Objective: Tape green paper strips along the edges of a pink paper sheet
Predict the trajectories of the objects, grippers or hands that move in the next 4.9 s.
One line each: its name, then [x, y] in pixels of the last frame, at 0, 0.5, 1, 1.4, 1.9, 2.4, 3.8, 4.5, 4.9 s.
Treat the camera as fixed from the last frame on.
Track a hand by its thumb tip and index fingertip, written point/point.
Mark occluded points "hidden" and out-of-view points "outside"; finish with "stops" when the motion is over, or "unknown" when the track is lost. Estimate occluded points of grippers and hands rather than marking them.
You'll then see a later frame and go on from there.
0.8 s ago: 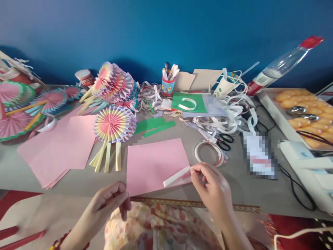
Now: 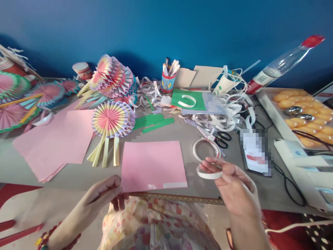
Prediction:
long white tape backing strip: [209, 175] [203, 164] [174, 119] stops
short white tape backing strip: [175, 185] [174, 186] [174, 187] [166, 188] [164, 198] [171, 198] [161, 193] [165, 196] [165, 196]
left hand: [123, 185]/[120, 201] [118, 175]/[119, 179] [126, 189]/[130, 191] [151, 214]/[152, 223] [158, 195]/[164, 217] [162, 190]/[164, 202] [164, 192]/[164, 207] [165, 193]/[166, 211] [165, 192]/[167, 210]
right hand: [220, 173]/[226, 181] [215, 161]/[218, 165] [199, 142]/[195, 136] [172, 196]/[164, 178] [179, 203]/[167, 202] [176, 209]/[169, 196] [170, 195]/[168, 198] [169, 192]/[169, 198] [170, 192]/[169, 198]

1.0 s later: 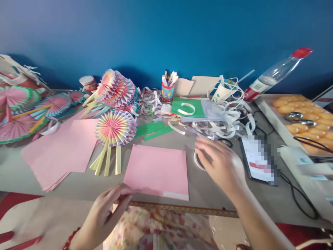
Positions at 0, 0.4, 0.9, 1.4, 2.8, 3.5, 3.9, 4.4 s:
short white tape backing strip: [176, 196] [167, 198] [165, 208] [172, 208] [162, 202] [167, 206] stops
left hand: [128, 198]/[131, 200] [152, 225]/[153, 235] [159, 205]/[166, 228] [163, 200]/[165, 212] [165, 201]/[165, 218] [167, 203]/[168, 222] stops
right hand: [199, 150]/[194, 143] [173, 206]/[166, 186] [180, 213]/[168, 212] [177, 220]/[170, 206] [172, 204]/[170, 208] stops

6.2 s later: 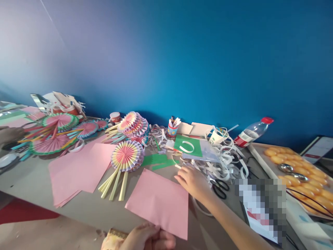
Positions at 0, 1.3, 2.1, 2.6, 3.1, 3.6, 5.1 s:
pink paper sheet: hidden [163, 202] [156, 202] [157, 196] [160, 198] [159, 199] [160, 195]
short white tape backing strip: [178, 167] hidden [191, 197] [191, 197] [191, 197] [191, 197] hidden
green paper strip: [163, 165] [158, 168] [171, 162] [168, 198] [180, 191] [197, 188] [161, 177]
right hand: [178, 175]/[180, 178] [163, 168]/[160, 166] [176, 162]/[174, 164] [173, 202]/[165, 194] [180, 194]/[175, 181] [196, 184]/[194, 187] [164, 173]/[163, 173]

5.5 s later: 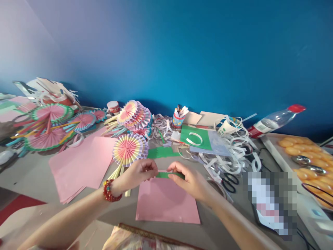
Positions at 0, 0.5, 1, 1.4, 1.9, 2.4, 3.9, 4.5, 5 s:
green paper strip: [164, 175] [162, 184] [163, 187] [159, 186] [160, 184] [159, 178] [159, 181] [164, 178] [164, 176]
left hand: [157, 172]/[155, 175] [145, 178]/[145, 183] [149, 182]/[149, 187] [148, 185]/[150, 184] [146, 195]/[151, 189] [142, 190]/[148, 183] [144, 176]/[147, 178] [146, 172]/[146, 174] [146, 170]/[146, 173]
right hand: [172, 174]/[170, 174] [176, 184]/[171, 183] [176, 190]/[172, 187] [167, 186]/[165, 189] [169, 183]/[166, 186] [164, 176]/[162, 179] [165, 181]/[161, 180] [174, 180]/[172, 179] [175, 178]/[171, 178]

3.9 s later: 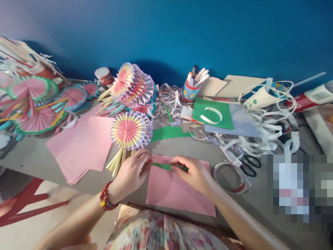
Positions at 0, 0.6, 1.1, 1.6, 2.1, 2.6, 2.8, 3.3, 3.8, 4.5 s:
green paper strip: [167, 167] [172, 162] [171, 160] stops
left hand: [149, 161]/[153, 163] [151, 156]/[151, 158] [151, 154]/[152, 156] [150, 153]/[152, 156] [151, 153]/[152, 157] [151, 154]/[151, 157] [151, 154]/[151, 157] [151, 154]/[151, 157] [151, 154]/[151, 156] [161, 173]/[171, 164]
right hand: [174, 167]/[169, 166] [184, 164]/[181, 164] [185, 162]/[180, 161] stops

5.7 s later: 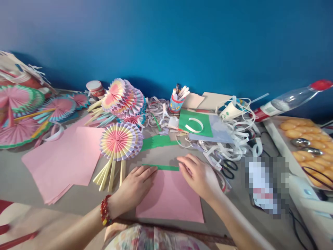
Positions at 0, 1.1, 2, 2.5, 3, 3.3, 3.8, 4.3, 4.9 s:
green paper strip: hidden [184, 150] [159, 200] [157, 208] [154, 212] stops
left hand: [151, 180]/[158, 174] [157, 167]/[162, 152] [144, 193]/[144, 198] [140, 197]/[138, 204] [139, 200]/[137, 209] stops
right hand: [183, 162]/[178, 160] [194, 148]/[192, 150] [179, 200]/[181, 205] [180, 205]/[181, 211] [176, 210]/[179, 213] [175, 211]/[178, 214] stops

